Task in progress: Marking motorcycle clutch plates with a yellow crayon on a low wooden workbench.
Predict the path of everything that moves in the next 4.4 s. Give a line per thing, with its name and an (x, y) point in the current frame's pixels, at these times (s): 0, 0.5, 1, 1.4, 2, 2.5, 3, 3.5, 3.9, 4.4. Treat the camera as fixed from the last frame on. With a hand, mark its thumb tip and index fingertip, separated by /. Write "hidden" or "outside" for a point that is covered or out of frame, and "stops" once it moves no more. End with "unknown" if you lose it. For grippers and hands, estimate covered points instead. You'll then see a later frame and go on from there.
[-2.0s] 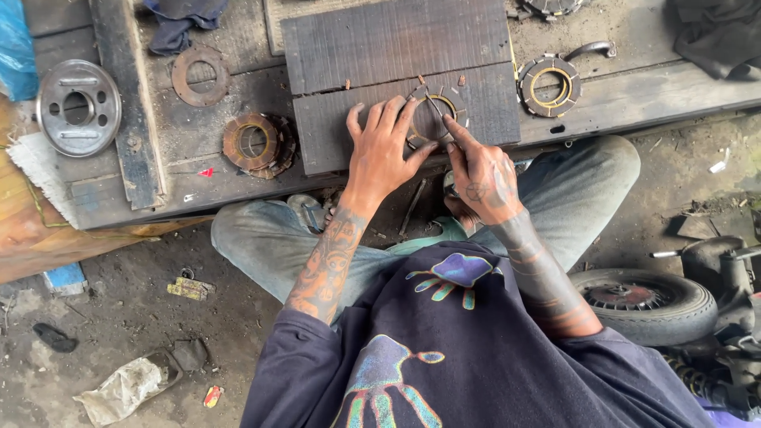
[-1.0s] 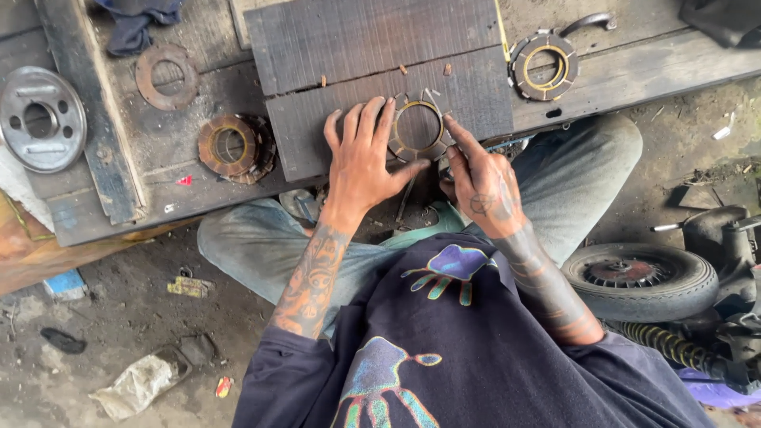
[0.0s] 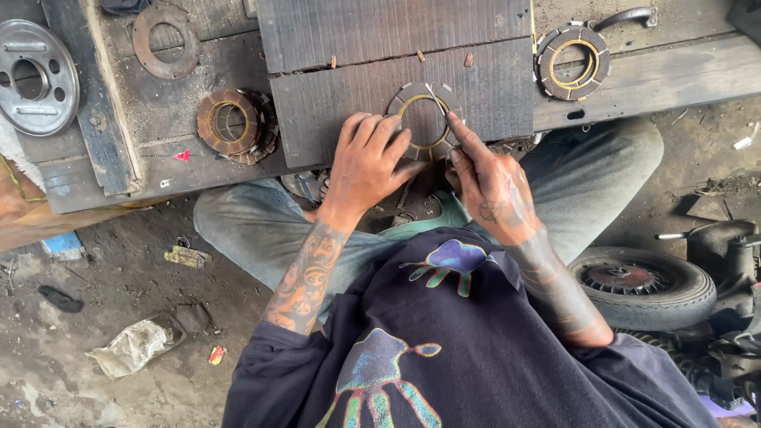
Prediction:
clutch plate with yellow inner rim: (423, 121) (424, 118) (420, 115) (418, 112) (422, 141) (424, 154) (442, 126) (438, 115) (433, 101) (424, 99)
thin metal blade tool: (445, 111) (431, 121) (426, 118) (420, 107) (412, 116) (448, 122) (478, 109) (457, 114) (432, 108) (429, 100)
left hand: (431, 163)/(409, 130) (426, 156)/(405, 99) (434, 153)/(406, 98) (426, 149)/(405, 94) (404, 148)/(401, 103) (420, 165)/(404, 108) (443, 158)/(409, 78) (434, 156)/(414, 84) (435, 145)/(412, 84) (431, 144)/(412, 85)
right hand: (454, 158)/(446, 113) (442, 165)/(435, 125) (439, 161)/(431, 125) (433, 151)/(428, 113) (428, 152)/(424, 120) (461, 151)/(449, 119) (491, 143)/(477, 113) (465, 155)/(459, 117) (447, 151)/(437, 114) (445, 143)/(437, 108)

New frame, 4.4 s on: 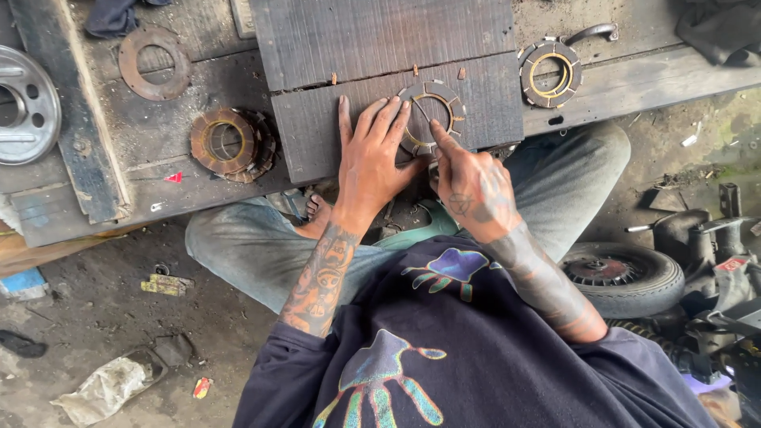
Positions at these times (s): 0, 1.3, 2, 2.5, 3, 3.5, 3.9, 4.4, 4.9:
clutch plate with yellow inner rim: (427, 119) (436, 127) (439, 127) (444, 120) (440, 125) (450, 129) (460, 128) (461, 112) (436, 99)
thin metal blade tool: (428, 119) (468, 126) (447, 126) (446, 123) (450, 102) (518, 113) (551, 112) (552, 143) (552, 159)
left hand: (427, 160)/(409, 104) (445, 161)/(407, 112) (448, 160)/(413, 101) (441, 165)/(425, 101) (432, 165)/(426, 102) (450, 104)/(423, 89) (415, 27)/(422, 13) (444, 120)/(455, 105) (407, 107)/(400, 102)
right hand: (446, 159)/(435, 125) (479, 164)/(471, 127) (457, 165)/(451, 128) (457, 163)/(449, 126) (462, 139)/(452, 103) (526, 154)/(520, 116) (556, 152)/(552, 119) (559, 182)/(553, 147) (561, 191)/(552, 163)

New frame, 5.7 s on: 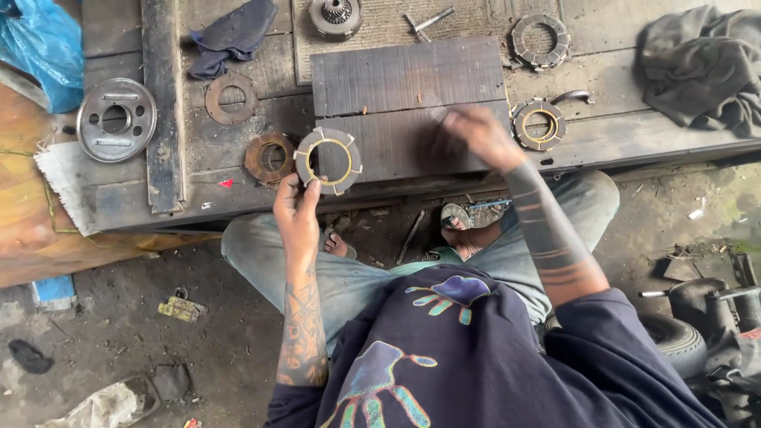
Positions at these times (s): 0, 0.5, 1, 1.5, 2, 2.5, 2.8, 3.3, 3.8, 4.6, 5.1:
clutch plate with yellow inner rim: (328, 162) (304, 177) (315, 176) (383, 147) (410, 144) (426, 136) (427, 138) (427, 129) (427, 129) (426, 134) (441, 146)
thin metal blade tool: hidden hidden hidden (454, 100) (456, 138) (434, 136) (432, 137) (426, 131) (417, 114) (474, 122) (474, 116)
left hand: (318, 183)/(315, 179) (295, 200)/(290, 197) (302, 199)/(297, 197) (368, 171)/(351, 145) (412, 180)/(403, 128) (427, 177)/(408, 125) (425, 173)/(409, 125) (427, 166)/(408, 117) (417, 172)/(410, 116) (441, 170)/(405, 114) (438, 186)/(425, 137)
right hand: (448, 119)/(440, 127) (414, 47)/(406, 45) (443, 70)/(440, 66) (462, 86)/(448, 93) (464, 165)/(457, 138) (445, 164)/(437, 138) (442, 164)/(434, 138) (439, 164)/(428, 136) (433, 152)/(420, 118) (484, 153)/(479, 123) (486, 146)/(478, 115)

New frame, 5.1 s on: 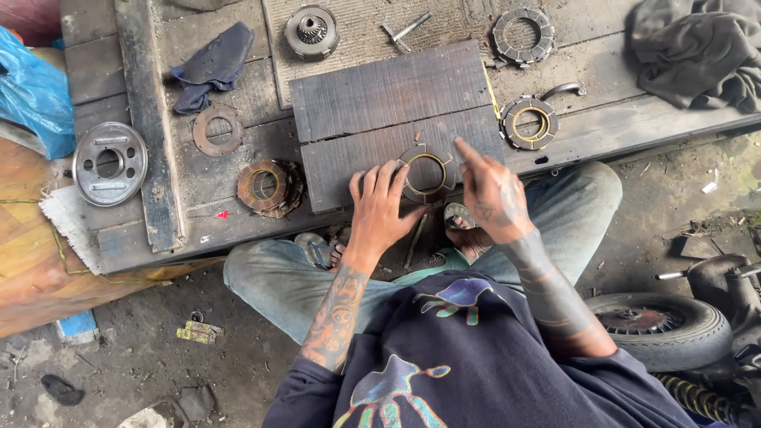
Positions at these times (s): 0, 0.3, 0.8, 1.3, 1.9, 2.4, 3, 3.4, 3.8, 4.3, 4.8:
clutch plate with yellow inner rim: (424, 174) (424, 172) (423, 164) (418, 171) (423, 170) (426, 163) (415, 164) stops
thin metal blade tool: (454, 141) (428, 171) (421, 162) (411, 148) (453, 171) (458, 168) (428, 169) (416, 162) (413, 159) (404, 142) (457, 166)
left hand: (427, 211)/(408, 165) (425, 208)/(407, 158) (421, 200)/(407, 152) (425, 207)/(405, 161) (431, 187)/(404, 156) (437, 174)/(395, 133) (418, 201)/(408, 170) (419, 197)/(396, 152) (419, 195)/(396, 152) (414, 195)/(398, 152) (431, 173)/(403, 138)
right hand: (470, 171)/(458, 140) (444, 196)/(431, 173) (438, 197)/(423, 165) (430, 173)/(417, 152) (462, 194)/(456, 167) (469, 190)/(461, 165) (440, 199)/(430, 172) (431, 189)/(421, 163) (428, 187)/(418, 162) (416, 165)/(407, 145) (469, 191)/(457, 164)

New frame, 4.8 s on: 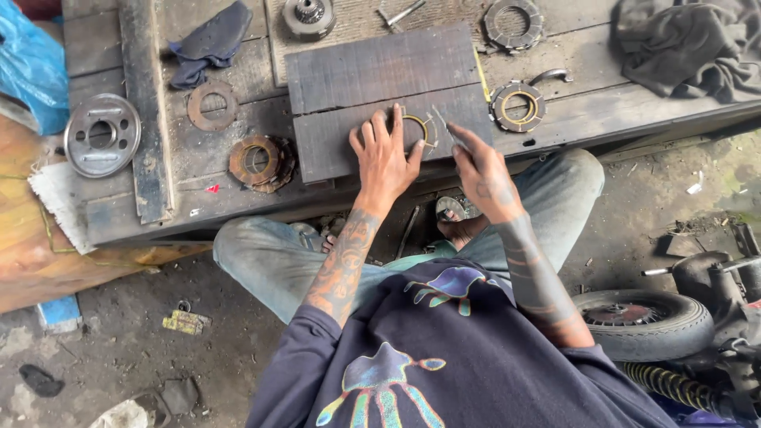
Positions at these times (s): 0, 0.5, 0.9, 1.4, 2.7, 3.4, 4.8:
thin metal blade tool: (447, 127) (448, 133) (422, 132) (426, 133) (416, 137) (401, 122) (426, 137)
left hand: (422, 144)/(396, 108) (426, 172)/(387, 129) (422, 166)/(399, 125) (421, 150)/(396, 114) (406, 149)/(392, 135) (405, 151)/(396, 130) (420, 171)/(405, 127)
right hand: (458, 151)/(447, 127) (460, 155)/(449, 130) (437, 157)/(425, 133) (442, 157)/(429, 135) (442, 152)/(419, 138) (426, 146)/(407, 124) (440, 163)/(432, 139)

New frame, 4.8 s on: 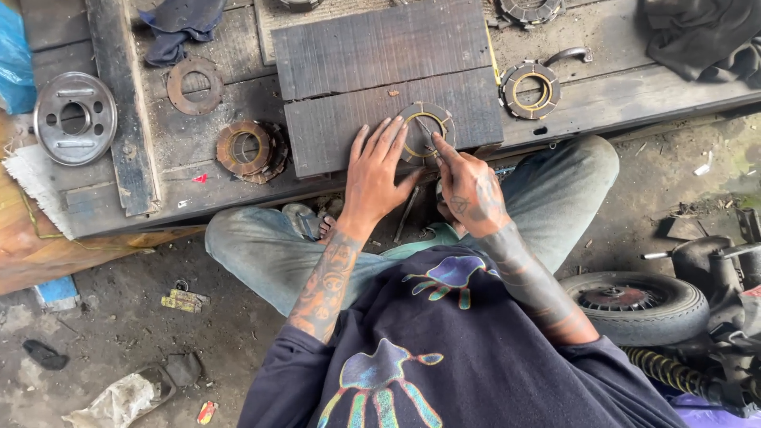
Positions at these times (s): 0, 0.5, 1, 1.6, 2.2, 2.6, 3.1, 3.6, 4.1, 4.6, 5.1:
thin metal blade tool: (429, 136) (421, 132) (415, 127) (432, 91) (442, 124) (442, 124) (440, 122) (427, 131) (418, 138) (421, 134) (414, 130)
left hand: (421, 171)/(406, 124) (424, 167)/(401, 117) (420, 167)/(398, 117) (410, 174)/(400, 139) (420, 145)/(407, 110) (418, 149)/(424, 113) (417, 147)/(410, 114) (427, 167)/(402, 121) (421, 170)/(405, 114) (417, 167)/(393, 128) (420, 164)/(398, 132)
right hand: (443, 165)/(435, 138) (432, 160)/(425, 133) (429, 158)/(420, 129) (445, 121)/(438, 91) (455, 149)/(453, 124) (455, 147)/(453, 122) (452, 145)/(451, 119) (445, 162)/(432, 134) (437, 162)/(420, 138) (441, 165)/(427, 137) (434, 157)/(418, 133)

